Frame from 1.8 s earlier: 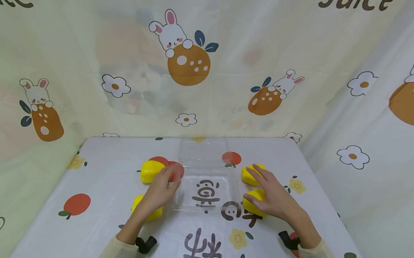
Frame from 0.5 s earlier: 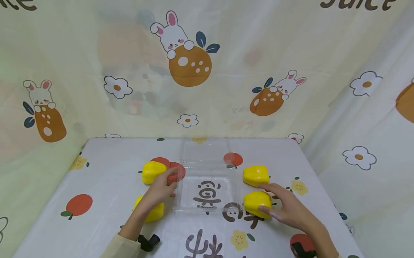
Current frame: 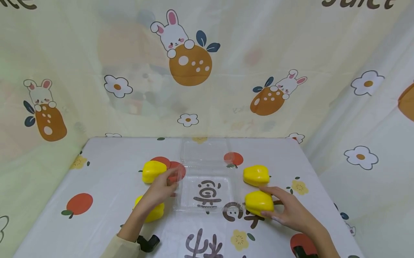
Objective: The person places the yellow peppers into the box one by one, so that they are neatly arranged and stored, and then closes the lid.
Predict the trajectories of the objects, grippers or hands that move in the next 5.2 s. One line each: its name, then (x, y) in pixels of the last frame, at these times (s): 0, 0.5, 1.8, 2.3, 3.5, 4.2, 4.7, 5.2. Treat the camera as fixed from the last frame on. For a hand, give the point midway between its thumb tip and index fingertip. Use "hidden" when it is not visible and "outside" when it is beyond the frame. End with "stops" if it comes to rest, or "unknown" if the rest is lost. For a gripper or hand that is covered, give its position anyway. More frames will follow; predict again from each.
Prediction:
yellow bell pepper: (259, 203) (259, 203) (259, 203) (260, 203) (259, 195) (253, 192) (246, 191) (240, 190)
right hand: (264, 197) (265, 197) (266, 199) (265, 199) (265, 192) (260, 189) (253, 188) (247, 187)

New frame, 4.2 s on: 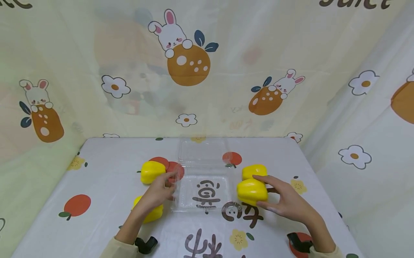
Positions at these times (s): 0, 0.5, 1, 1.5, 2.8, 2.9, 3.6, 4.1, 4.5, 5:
yellow bell pepper: (252, 192) (245, 191) (239, 190) (232, 190) (222, 193) (221, 193) (220, 195) stops
right hand: (258, 189) (252, 188) (246, 187) (240, 187) (230, 190) stops

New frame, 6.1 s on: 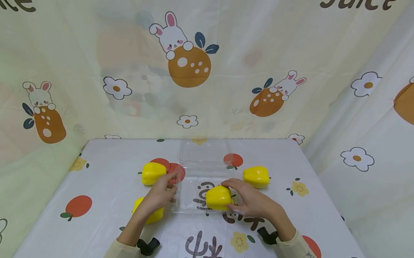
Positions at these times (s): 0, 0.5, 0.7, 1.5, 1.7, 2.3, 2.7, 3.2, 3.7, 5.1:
right hand: (230, 194) (228, 193) (228, 193) (229, 191) (234, 185) (248, 176) (257, 172) (262, 171) stops

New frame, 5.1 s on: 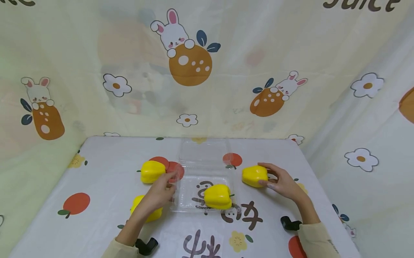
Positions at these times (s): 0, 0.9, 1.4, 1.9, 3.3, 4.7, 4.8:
yellow bell pepper: (255, 176) (249, 171) (244, 171) (240, 171) (225, 172) (219, 175) (220, 175)
right hand: (263, 171) (258, 167) (252, 167) (248, 167) (234, 168) (228, 171) (228, 171)

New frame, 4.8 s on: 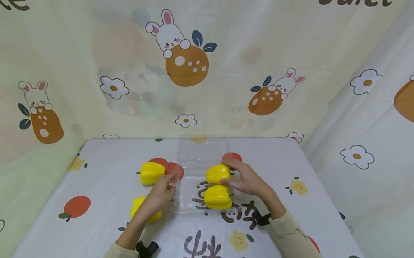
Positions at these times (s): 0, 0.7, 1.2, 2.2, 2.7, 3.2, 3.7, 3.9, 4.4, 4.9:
right hand: (227, 171) (226, 172) (226, 172) (227, 172) (226, 172) (229, 172) (236, 171) (237, 175) (238, 183) (238, 182)

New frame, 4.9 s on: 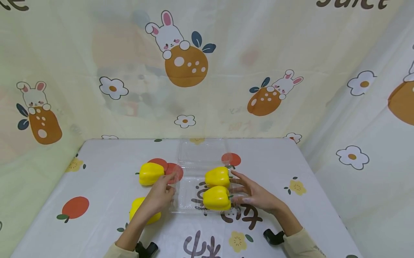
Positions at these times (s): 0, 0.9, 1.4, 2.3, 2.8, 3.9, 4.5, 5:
yellow bell pepper: (146, 211) (146, 211) (146, 211) (146, 211) (146, 211) (148, 202) (158, 197) (166, 196)
left hand: (184, 180) (167, 179) (157, 197) (151, 203) (151, 205) (152, 194) (162, 190) (170, 190)

